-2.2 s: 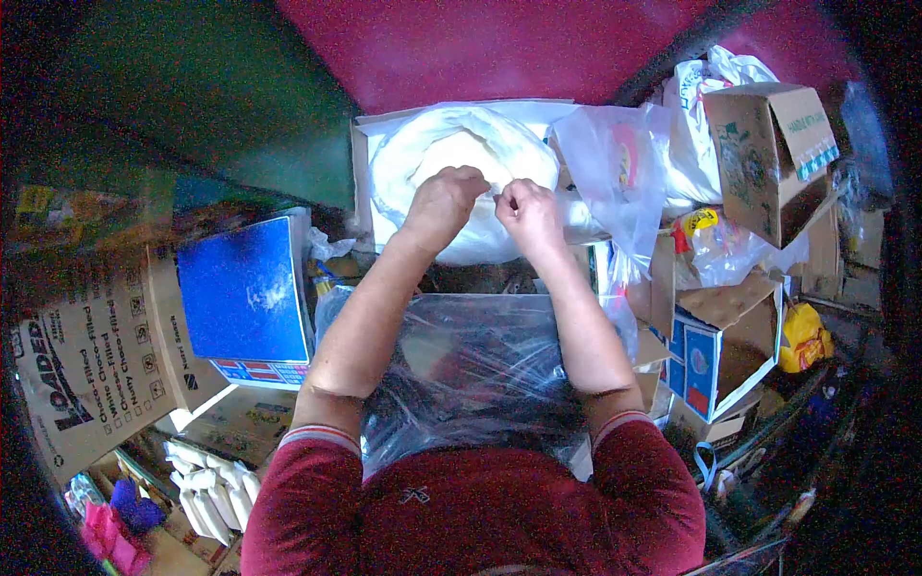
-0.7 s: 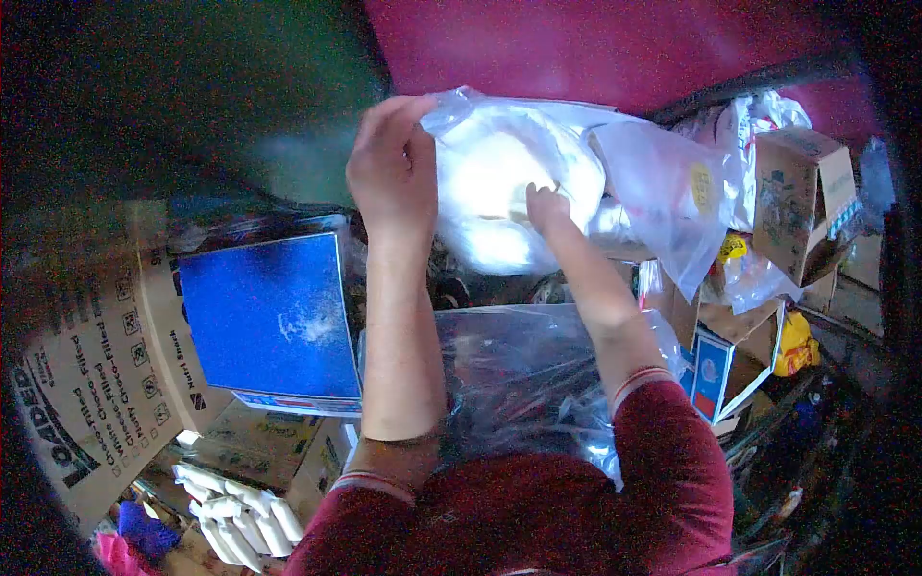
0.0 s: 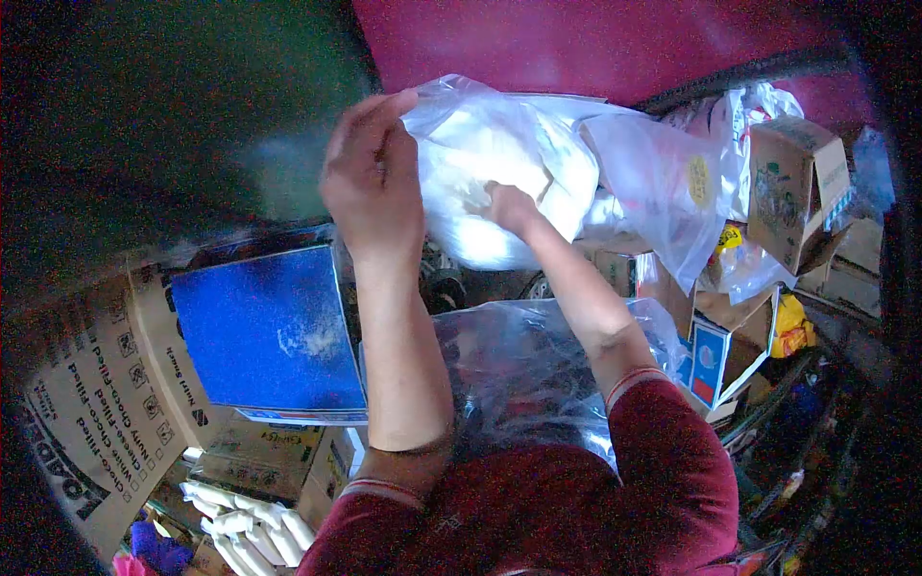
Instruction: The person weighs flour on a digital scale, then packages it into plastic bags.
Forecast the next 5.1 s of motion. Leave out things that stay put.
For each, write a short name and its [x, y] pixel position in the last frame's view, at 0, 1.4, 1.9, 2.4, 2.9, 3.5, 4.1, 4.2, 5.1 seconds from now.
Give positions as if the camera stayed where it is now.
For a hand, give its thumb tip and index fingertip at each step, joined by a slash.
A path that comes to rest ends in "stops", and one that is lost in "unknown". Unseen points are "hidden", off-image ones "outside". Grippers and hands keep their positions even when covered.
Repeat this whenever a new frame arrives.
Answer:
narrow clear plastic bag: [458, 112] [452, 117] [431, 111] [447, 121] [405, 161] [481, 178] [511, 187] [510, 187] [529, 190]
clear cut-bottle scoop with black cap: [478, 197] [501, 198] [524, 201] [501, 200] [525, 188] [556, 175] [550, 184] [551, 184] [558, 182]
left hand: [390, 130]/[402, 99] [413, 132]/[425, 102] [396, 133]/[407, 103] [406, 138]/[418, 109] [384, 166]/[392, 150] [460, 180]/[467, 172] [499, 187]/[514, 152] [500, 189]/[515, 150] [518, 185]/[531, 158]
right hand: [480, 208]/[487, 191] [506, 200]/[514, 190] [541, 202]/[544, 191] [510, 198]/[515, 186] [536, 216]/[543, 193] [568, 204]/[580, 159] [569, 214]/[571, 168] [569, 214]/[571, 169] [565, 206]/[570, 165]

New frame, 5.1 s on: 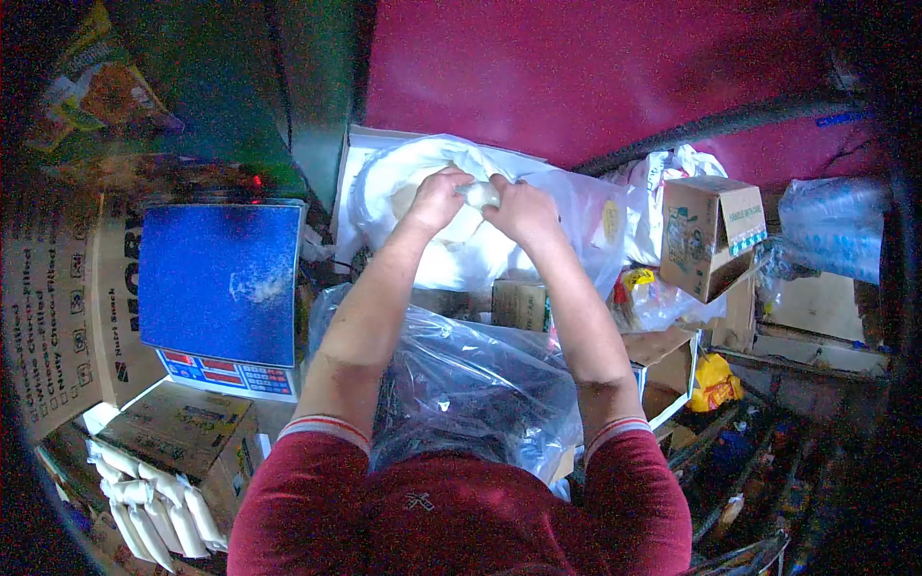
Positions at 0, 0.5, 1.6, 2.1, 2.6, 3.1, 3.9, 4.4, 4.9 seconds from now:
narrow clear plastic bag: [465, 204] [466, 198] [429, 153] [444, 176] [467, 196] [466, 193] [444, 176] [447, 187] [462, 197]
clear cut-bottle scoop with black cap: [488, 194] [509, 190] [440, 208] [483, 189] [517, 192] [520, 188] [476, 226] [517, 202] [556, 190]
left hand: [457, 199]/[471, 179] [458, 195]/[469, 180] [416, 158]/[428, 137] [431, 176]/[446, 160] [463, 192]/[473, 174] [466, 187]/[468, 170] [434, 176]/[449, 162] [435, 186]/[448, 170] [454, 191]/[470, 171]
right hand: [492, 211]/[500, 184] [488, 198]/[492, 179] [444, 226]/[455, 204] [498, 217]/[510, 181] [512, 202]/[506, 175] [512, 197]/[505, 166] [474, 231]/[479, 211] [517, 221]/[522, 189] [547, 202]/[535, 165]

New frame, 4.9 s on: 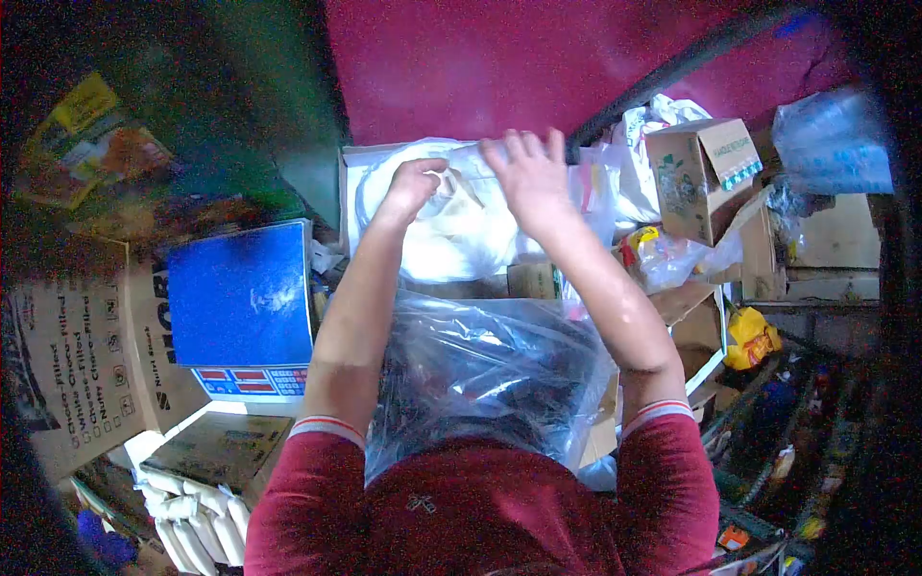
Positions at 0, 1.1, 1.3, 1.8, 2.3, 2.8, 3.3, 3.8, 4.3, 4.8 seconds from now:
narrow clear plastic bag: [442, 187] [193, 288] [204, 320] [216, 332] [221, 327] [221, 317] [221, 314] [224, 313] [219, 320] [219, 320]
clear cut-bottle scoop with black cap: [514, 158] [633, 317] [633, 316] [623, 324] [570, 309] [334, 307] [307, 306] [304, 310] [313, 305] [364, 275]
left hand: [434, 183]/[446, 163] [178, 294]/[171, 265] [236, 310]/[229, 282] [288, 345]/[247, 314] [266, 363]/[240, 342] [242, 326]/[234, 304] [248, 319]/[246, 300] [253, 321]/[256, 300] [192, 393]/[178, 377] [228, 386]/[215, 370]
right hand: [509, 171]/[489, 140] [623, 338]/[646, 308] [624, 337]/[647, 308] [614, 340]/[637, 311] [555, 324]/[575, 283] [338, 327]/[325, 288] [312, 325]/[304, 284] [312, 330]/[304, 289] [330, 323]/[320, 282] [373, 292]/[365, 248]

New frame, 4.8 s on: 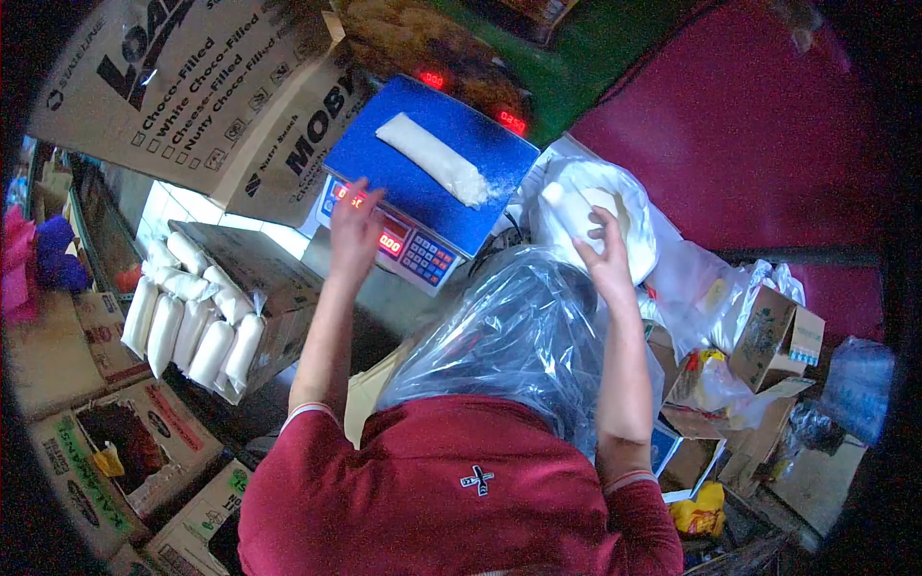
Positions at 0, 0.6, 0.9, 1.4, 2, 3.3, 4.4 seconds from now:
narrow clear plastic bag: [431, 158] [425, 147] [424, 142] [418, 108] [410, 109] [419, 150] [423, 150]
clear cut-bottle scoop with black cap: [579, 225] [605, 245] [603, 243] [596, 234] [601, 230] [520, 211] [510, 199]
left hand: [378, 215]/[379, 192] [478, 182]/[474, 176] [468, 144]/[461, 142] [425, 63]/[419, 61] [421, 72]/[416, 70] [316, 178]/[317, 171] [449, 178]/[455, 158]
right hand: [576, 241]/[595, 208] [603, 263]/[624, 235] [599, 264]/[622, 234] [592, 260]/[617, 227] [602, 264]/[626, 231] [523, 232]/[536, 197] [495, 210]/[506, 174]

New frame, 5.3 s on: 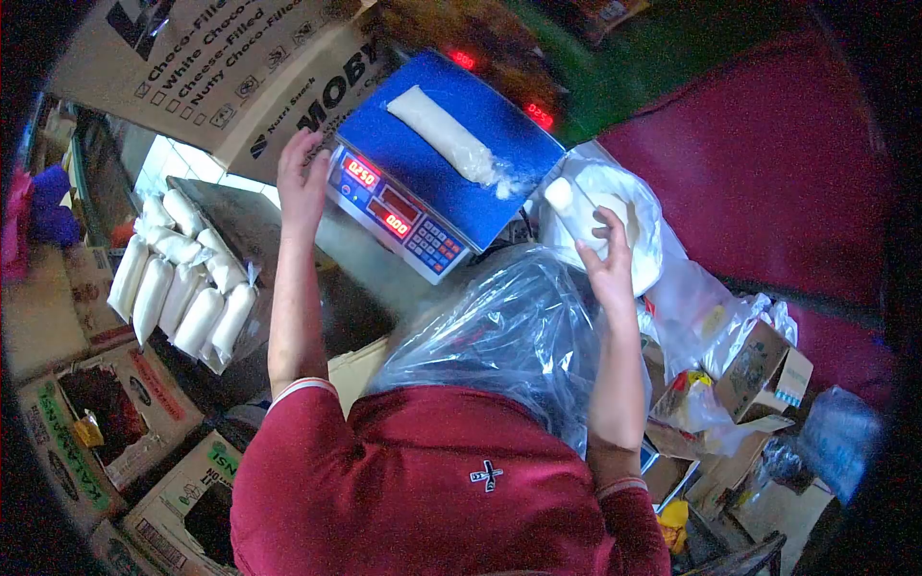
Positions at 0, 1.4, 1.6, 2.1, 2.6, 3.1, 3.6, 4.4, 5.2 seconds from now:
narrow clear plastic bag: [444, 137] [464, 118] [482, 104] [715, 373] [665, 509] [565, 482] [581, 455] stops
clear cut-bottle scoop with black cap: [576, 215] [614, 263] stops
left hand: [325, 154]/[318, 136] [474, 97]/[468, 93] [513, 60]/[511, 49] [751, 375]/[747, 363] [683, 505]/[684, 497] [671, 321]/[671, 311] [563, 251]/[556, 243] [543, 284]/[535, 256] [470, 251]/[469, 256]
right hand: [579, 245]/[600, 210] [637, 439]/[648, 434] [641, 434]/[653, 427] [688, 469]/[714, 457] [662, 523]/[661, 524] [572, 489]/[570, 490] [585, 457]/[587, 457] [597, 436]/[593, 423] [587, 409]/[580, 404]

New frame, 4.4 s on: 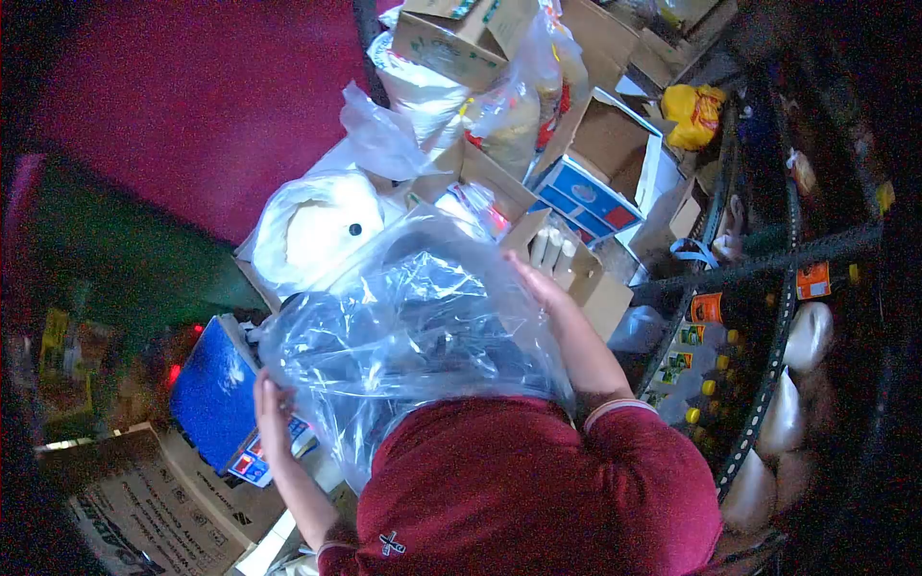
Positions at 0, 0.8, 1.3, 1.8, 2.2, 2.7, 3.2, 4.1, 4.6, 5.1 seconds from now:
narrow clear plastic bag: hidden hidden hidden hidden hidden hidden hidden [474, 204] [457, 186] [311, 216]
left hand: [267, 382]/[266, 370] [286, 403]/[301, 396] [305, 320]/[304, 296] [449, 296]/[423, 290] [468, 292]/[437, 283] [469, 287]/[449, 274] [315, 180]/[318, 182] [312, 240]/[309, 232] [321, 228]/[319, 217] [311, 223]/[314, 200]
right hand: [502, 263]/[495, 260] [474, 271]/[474, 274] [481, 308]/[479, 290] [471, 338]/[464, 345] [463, 324]/[459, 317] [494, 302]/[494, 298] [476, 223]/[478, 224] [473, 225]/[478, 220] [463, 163]/[461, 168] [308, 218]/[311, 215]

